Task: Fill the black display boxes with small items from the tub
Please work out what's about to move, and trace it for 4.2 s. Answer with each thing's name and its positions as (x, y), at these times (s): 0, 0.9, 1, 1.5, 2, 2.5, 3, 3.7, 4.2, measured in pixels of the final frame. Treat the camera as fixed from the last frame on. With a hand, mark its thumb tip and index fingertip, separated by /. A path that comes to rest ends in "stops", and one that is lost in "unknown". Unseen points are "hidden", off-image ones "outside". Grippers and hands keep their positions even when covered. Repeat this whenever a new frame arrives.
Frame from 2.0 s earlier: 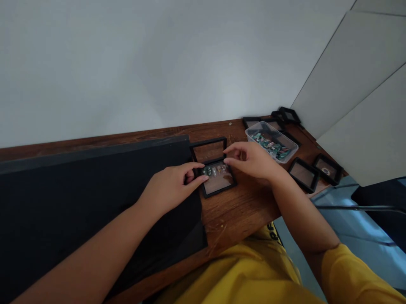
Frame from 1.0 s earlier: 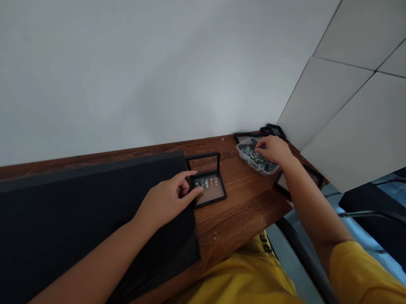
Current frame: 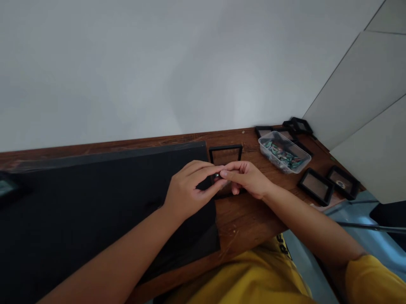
dark green nail tip: (219, 175) (224, 175) (224, 174) (222, 179) (219, 181) (221, 183) hidden hidden hidden
blue patterned nail tip: hidden hidden hidden (230, 166) (230, 168) (227, 174) (229, 174) (229, 178) (226, 184)
left hand: (223, 175)/(224, 168) (223, 176)/(225, 177) (222, 175)/(225, 179) (219, 176)/(222, 182) (216, 177)/(220, 184) (218, 179)/(221, 184) (219, 185)/(225, 192) (223, 190)/(226, 194) (220, 187)/(224, 187)
right hand: (218, 173)/(218, 175) (221, 171)/(223, 170) (222, 171)/(224, 170) (228, 168)/(227, 166) (228, 170)/(229, 170) (226, 175)/(226, 177) (227, 174)/(228, 172) (230, 176)/(228, 172) (227, 179)/(228, 172)

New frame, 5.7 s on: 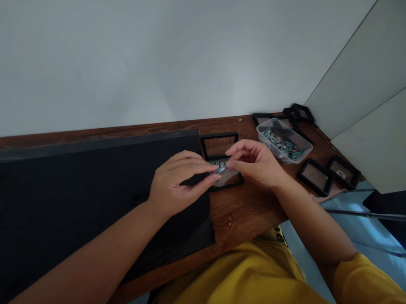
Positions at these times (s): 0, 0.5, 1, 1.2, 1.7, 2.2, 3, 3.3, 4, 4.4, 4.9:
blue patterned nail tip: (221, 169) (221, 169) (221, 172) (221, 173) (222, 175) (221, 177) (220, 180) (219, 179) (221, 182) (219, 170) (220, 171)
left hand: (219, 171)/(220, 171) (216, 169)/(225, 165) (224, 178)/(228, 166) (223, 179)/(228, 166) (223, 178)/(225, 170) (222, 181)/(224, 171) (219, 179)/(217, 176) (219, 179)/(215, 177) (218, 181)/(213, 177) (220, 175)/(216, 171) (219, 172)/(220, 172)
right hand: (224, 167)/(227, 155) (222, 179)/(226, 161) (221, 184)/(228, 164) (221, 179)/(227, 161) (222, 160)/(230, 157) (222, 164)/(229, 160) (228, 180)/(220, 176) (225, 182)/(219, 178) (226, 180)/(226, 181) (222, 170)/(224, 171) (220, 171)/(222, 173)

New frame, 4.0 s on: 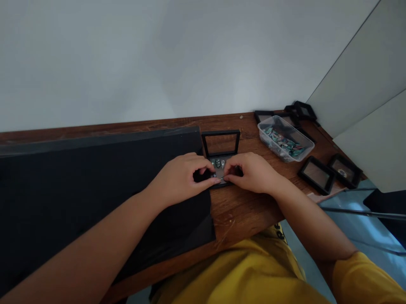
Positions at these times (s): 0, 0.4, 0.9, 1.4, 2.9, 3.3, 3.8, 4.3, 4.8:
blue patterned nail tip: (221, 180) (220, 168) stops
left hand: (219, 178)/(213, 175) (221, 172)/(217, 169) (220, 169)/(221, 169) (223, 172)/(222, 169) (222, 171)/(223, 170) (220, 170)/(221, 168) (221, 170)/(224, 168) (221, 169)/(222, 163) (224, 172)/(225, 161)
right hand: (227, 177)/(227, 178) (223, 167)/(224, 169) (221, 169)/(223, 170) (223, 168)/(223, 173) (224, 169)/(224, 173) (224, 171)/(219, 171) (218, 175)/(220, 172) (219, 178)/(224, 176) (216, 178)/(226, 176)

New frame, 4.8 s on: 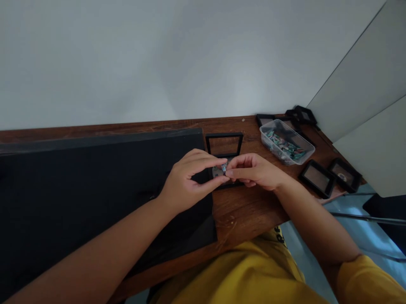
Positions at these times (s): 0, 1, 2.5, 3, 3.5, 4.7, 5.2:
clear plastic tub of nail tips: (287, 142) (287, 142) (287, 142) (284, 141) (275, 140) stops
blue patterned nail tip: (225, 169) (224, 177) (222, 179) (222, 179) (222, 179) (222, 179) hidden
pale gray nail tip: hidden hidden hidden hidden hidden (229, 160) (226, 168)
left hand: (227, 174)/(228, 162) (226, 181)/(228, 173) (213, 159)/(212, 166) (213, 161)/(214, 167) (214, 162)/(214, 168) (217, 164)/(219, 165) (221, 169)/(226, 169)
right hand: (220, 179)/(229, 177) (232, 159)/(231, 158) (269, 142)/(267, 136) (261, 140)/(268, 152) (254, 150)/(258, 152) (230, 162)/(221, 151) (227, 172)/(225, 161)

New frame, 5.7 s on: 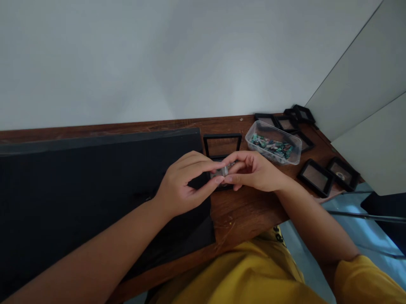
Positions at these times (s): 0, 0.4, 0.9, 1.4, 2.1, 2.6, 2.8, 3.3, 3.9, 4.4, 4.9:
pale gray nail tip: (224, 171) (224, 176) (224, 179) stops
brownish nail tip: hidden hidden hidden hidden hidden hidden hidden hidden (257, 135) (219, 166) (223, 166)
left hand: (221, 174)/(227, 169) (226, 177)/(230, 172) (229, 182)/(230, 174) (232, 184)/(229, 175) (230, 180)/(227, 172) (228, 182)/(225, 175) (228, 182)/(225, 175) (223, 172)/(221, 172) (216, 163)/(213, 172) (229, 179)/(225, 162) (222, 168)/(222, 165)
right hand: (223, 183)/(220, 169) (222, 184)/(221, 176) (222, 181)/(225, 181) (225, 177)/(224, 179) (262, 127)/(262, 134) (279, 129)/(276, 132) (273, 142)/(270, 138) (268, 152)/(266, 145) (258, 136)/(254, 134) (223, 166)/(221, 170) (219, 172)/(226, 166)

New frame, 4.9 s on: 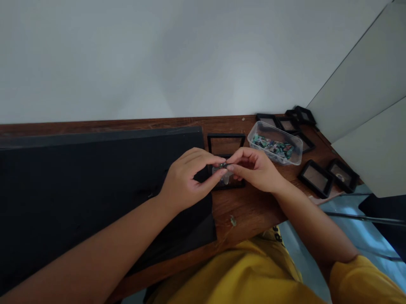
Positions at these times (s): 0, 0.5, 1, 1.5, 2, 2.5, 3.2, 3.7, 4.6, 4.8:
brownish nail tip: (225, 165) (230, 167) (236, 159) (234, 177) (232, 170) (231, 176) (228, 166) (225, 172) (227, 176) (227, 175)
left hand: (224, 167)/(225, 164) (225, 169)/(228, 169) (219, 162)/(222, 165) (217, 160)/(220, 164) (217, 160)/(219, 164) (217, 160)/(220, 164) (220, 164)/(222, 167) (222, 169)/(224, 174) (225, 175)/(228, 178) (227, 175)/(228, 179)
right hand: (222, 171)/(228, 166) (224, 175)/(234, 166) (233, 165)/(238, 163) (239, 172)/(233, 177) (236, 171)/(230, 167) (235, 182)/(229, 174) (229, 169)/(226, 165) (225, 175)/(221, 173) (228, 179)/(226, 177) (229, 180)/(225, 182)

